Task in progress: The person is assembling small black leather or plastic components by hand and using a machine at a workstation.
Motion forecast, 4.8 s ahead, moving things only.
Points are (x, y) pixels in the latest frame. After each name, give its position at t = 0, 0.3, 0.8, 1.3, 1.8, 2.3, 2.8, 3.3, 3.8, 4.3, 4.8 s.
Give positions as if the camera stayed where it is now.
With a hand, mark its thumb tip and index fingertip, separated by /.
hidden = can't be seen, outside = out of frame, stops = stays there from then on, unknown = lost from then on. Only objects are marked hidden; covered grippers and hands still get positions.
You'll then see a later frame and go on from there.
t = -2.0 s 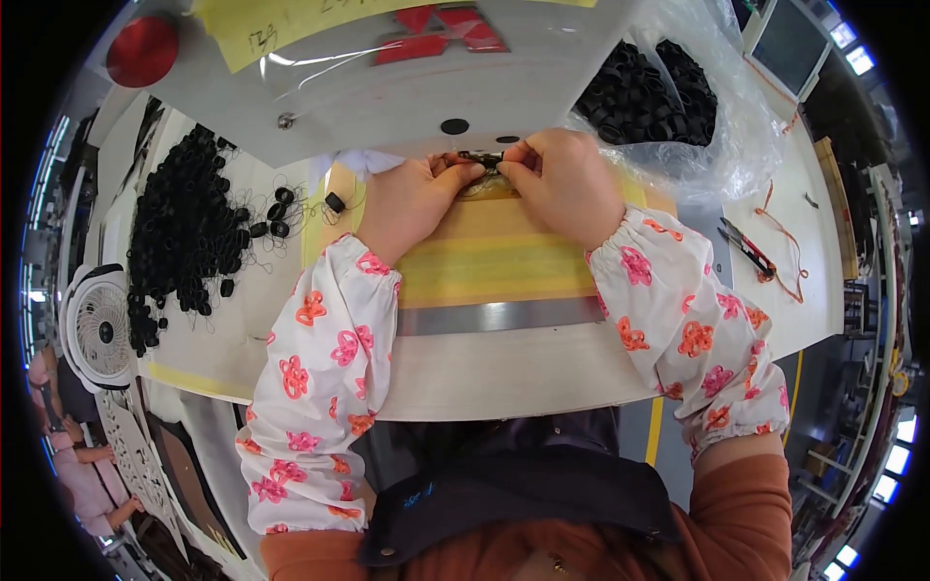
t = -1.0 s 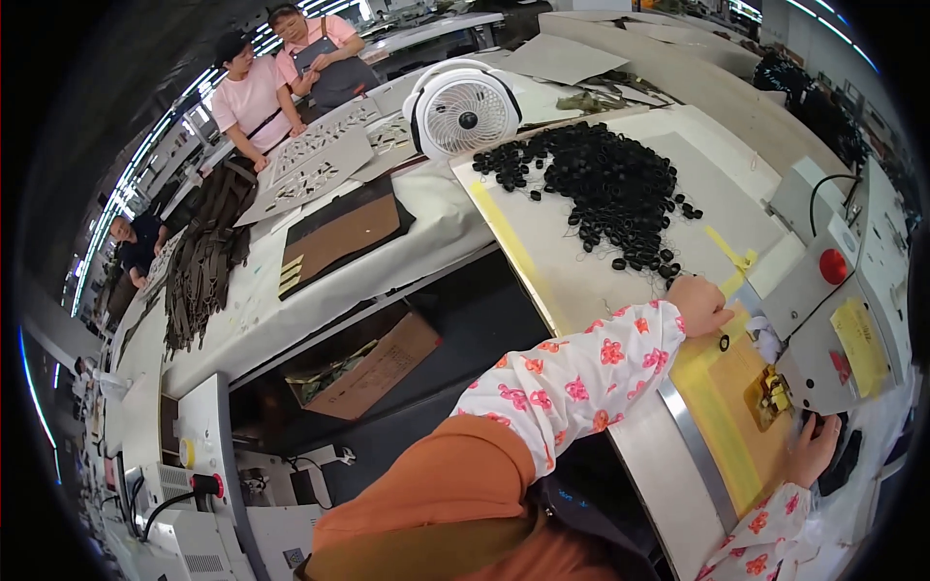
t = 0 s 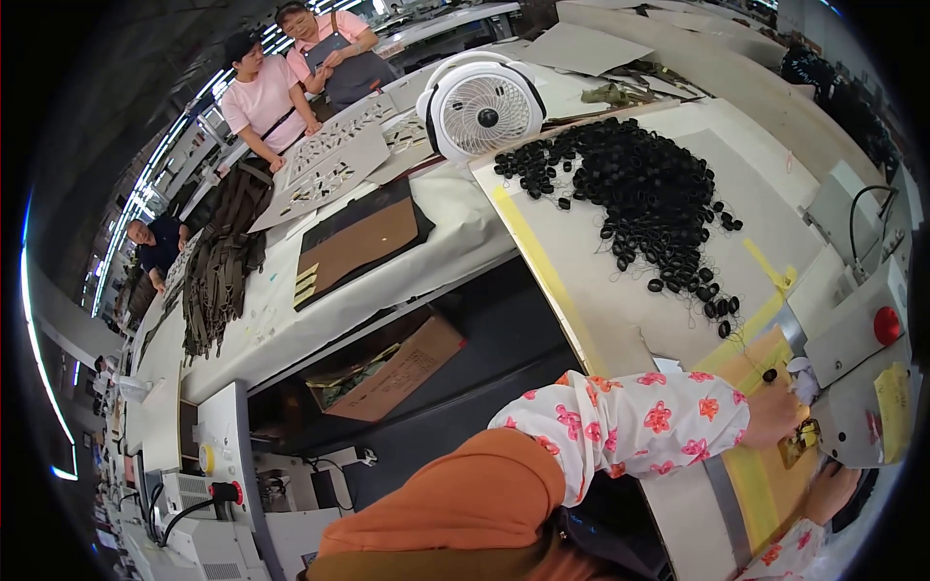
small black loop: hidden (811, 456) (796, 460) (787, 445) (773, 436) (781, 443) (790, 431) (790, 431) (788, 426) (782, 429) (767, 451)
left hand: (787, 432)/(788, 418) (786, 434)/(786, 426) (781, 456)/(781, 448) (775, 435)/(779, 433) (777, 450)/(773, 441) (776, 439)/(777, 429) (785, 429)/(779, 417) (785, 423)/(778, 414) (781, 425)/(771, 414) (775, 425)/(770, 415) (768, 449)/(768, 443)
right hand: (839, 463)/(852, 450) (811, 469)/(817, 455) (787, 468)/(797, 456) (783, 454)/(793, 442) (773, 458)/(790, 441) (779, 453)/(788, 449) (794, 446)/(796, 447) (795, 442)/(800, 441) (792, 444)/(794, 447) (788, 440)/(789, 442) (796, 443)/(796, 446)

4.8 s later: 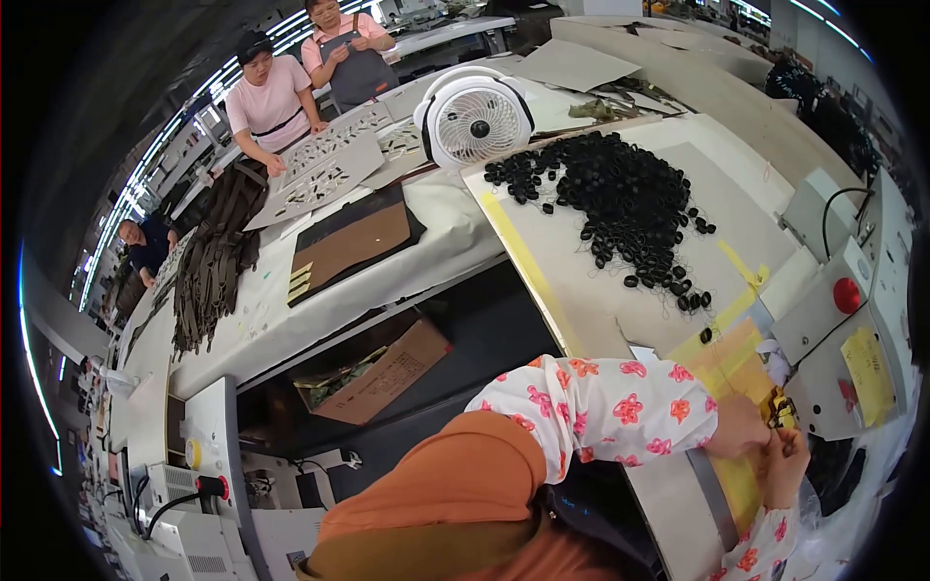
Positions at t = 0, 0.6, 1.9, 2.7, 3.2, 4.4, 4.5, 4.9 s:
small black loop: (747, 438) (726, 465) (766, 422) (768, 420) (765, 418) (746, 368) hidden hidden
left hand: (748, 438)/(748, 432) (769, 438)/(767, 438) (761, 424)/(748, 413) (765, 414)/(746, 407) (757, 413)/(741, 403) (749, 355)/(736, 350) (765, 376)/(760, 357) (769, 405)/(768, 375)
right hand: (776, 432)/(777, 435) (721, 473)/(730, 463) (770, 433)/(774, 434) (774, 433)/(778, 437) (772, 430)/(775, 435) (811, 433)/(819, 421) (808, 433)/(818, 418) (803, 447)/(808, 438)

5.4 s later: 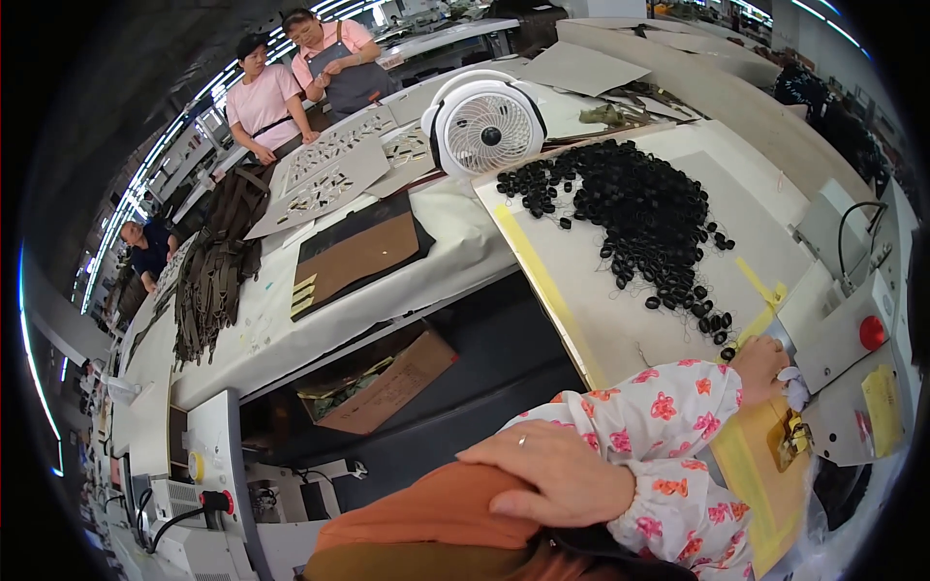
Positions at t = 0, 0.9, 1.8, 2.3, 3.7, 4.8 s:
left hand: (778, 382)/(779, 367) (770, 372)/(773, 362) (776, 422)/(778, 392) (780, 430)/(777, 420) (763, 447)/(758, 443) (768, 436)/(768, 424)
right hand: (494, 491)/(490, 451) (509, 517)/(527, 488) (760, 488)/(768, 497) (827, 443)/(833, 435) (765, 459)/(781, 450) (779, 449)/(784, 449)

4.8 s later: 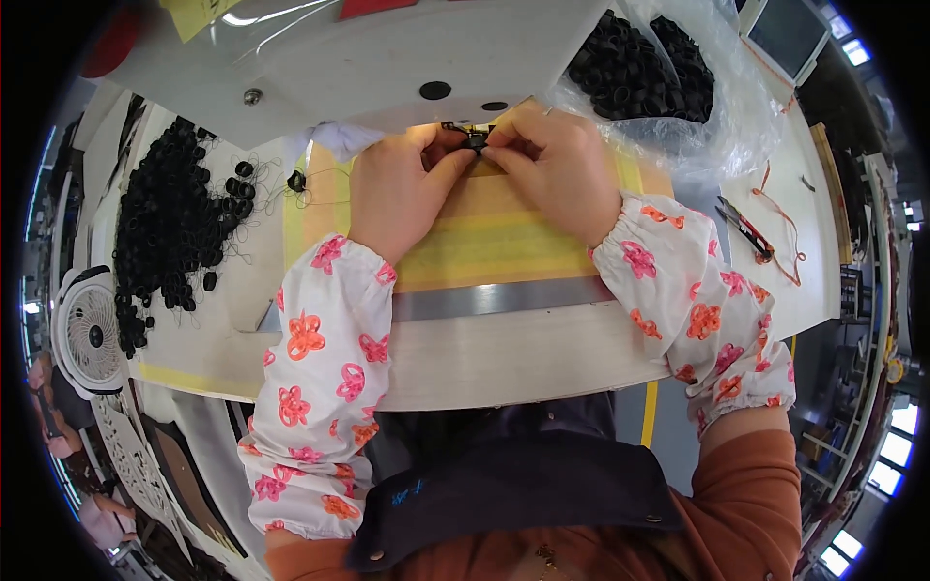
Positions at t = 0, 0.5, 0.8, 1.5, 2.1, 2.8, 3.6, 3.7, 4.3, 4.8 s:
small black loop: (478, 141) (476, 142) (474, 139) (476, 137) (483, 123) hidden hidden hidden (456, 155) (478, 149)
left hand: (464, 157)/(453, 145) (460, 148)/(448, 146) (462, 144)/(447, 144) (464, 150)/(433, 156) (471, 133)/(446, 143) (508, 195)/(496, 194) (491, 134)/(482, 134) (494, 133)/(490, 128) (452, 170)/(451, 158) (474, 161)/(446, 177)
right hand: (496, 149)/(503, 139) (502, 139)/(504, 135) (495, 139)/(494, 130) (498, 140)/(514, 138) (503, 129)/(519, 127) (511, 146)/(514, 142) (521, 165)/(506, 151) (530, 131)/(519, 118) (485, 151)/(490, 140) (505, 154)/(512, 147)

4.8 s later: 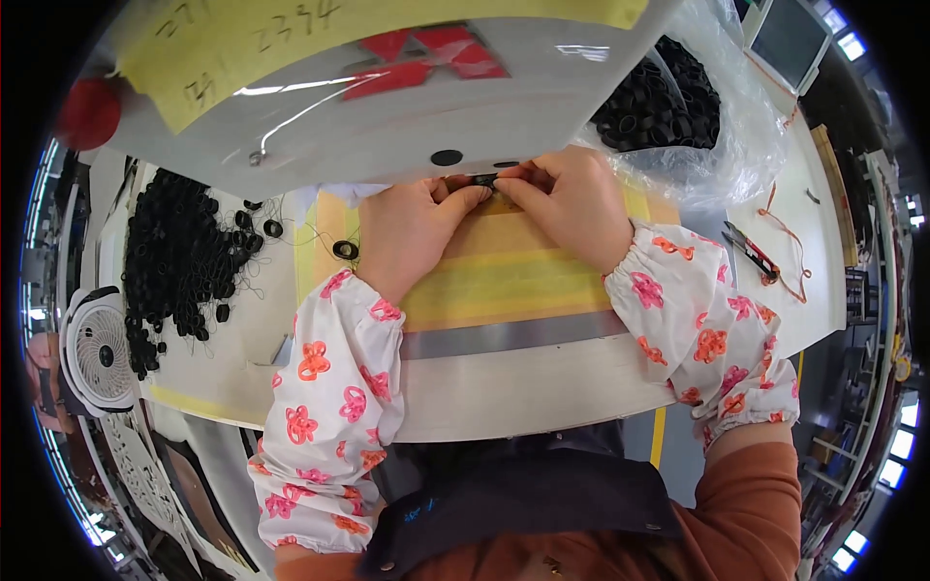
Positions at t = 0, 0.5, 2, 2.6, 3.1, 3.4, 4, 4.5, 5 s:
small black loop: (485, 180) (491, 176) (483, 174) (480, 173) (364, 196) (308, 229) stops
small black loop: hidden hidden hidden hidden hidden hidden hidden (507, 193) (486, 204)
left hand: (481, 192)/(454, 207) (487, 179)/(467, 191) (469, 177)/(452, 192) (467, 170)/(450, 184) (326, 193)/(321, 197) (456, 187)/(435, 171) (471, 188)/(465, 182) (493, 219)/(479, 205) (486, 218)/(473, 200)
right hand: (512, 185)/(518, 177) (515, 176)/(524, 173) (509, 176)/(519, 175) (502, 169)/(516, 168) (604, 78)/(608, 64) (609, 78)/(604, 59) (629, 81)/(626, 65) (519, 201)/(510, 179) (504, 211)/(501, 194)

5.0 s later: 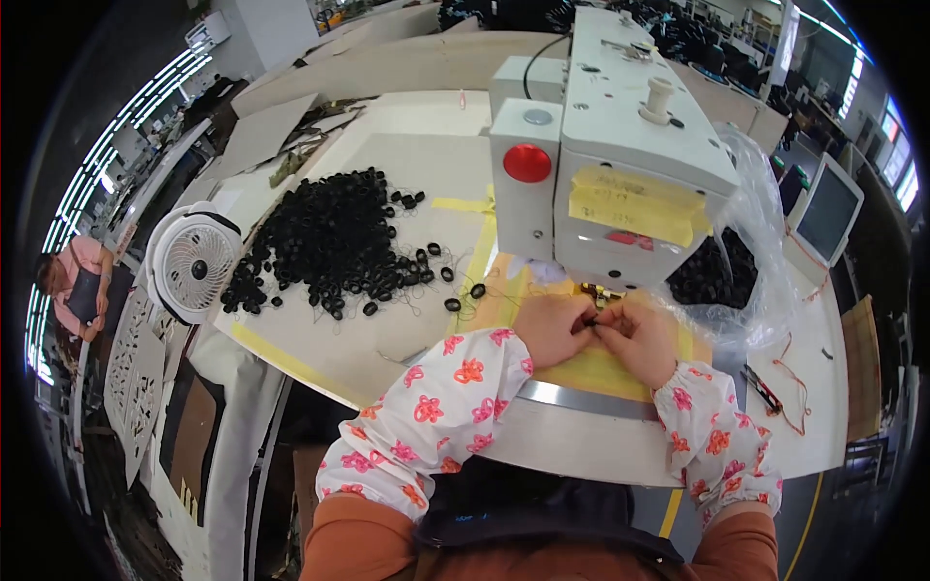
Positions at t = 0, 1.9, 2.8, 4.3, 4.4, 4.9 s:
small black loop: (591, 322) hidden (595, 317) (602, 302) (605, 301) (593, 297)
left hand: (590, 332)/(584, 318) (606, 316)/(601, 310) (590, 312)/(580, 311) (590, 305)/(570, 301) (591, 305)/(571, 301) (585, 299)/(570, 298)
right hand: (602, 331)/(603, 319) (601, 322)/(606, 312) (602, 324)/(605, 309) (619, 305)/(624, 305) (618, 307)/(624, 306) (610, 302)/(618, 302)

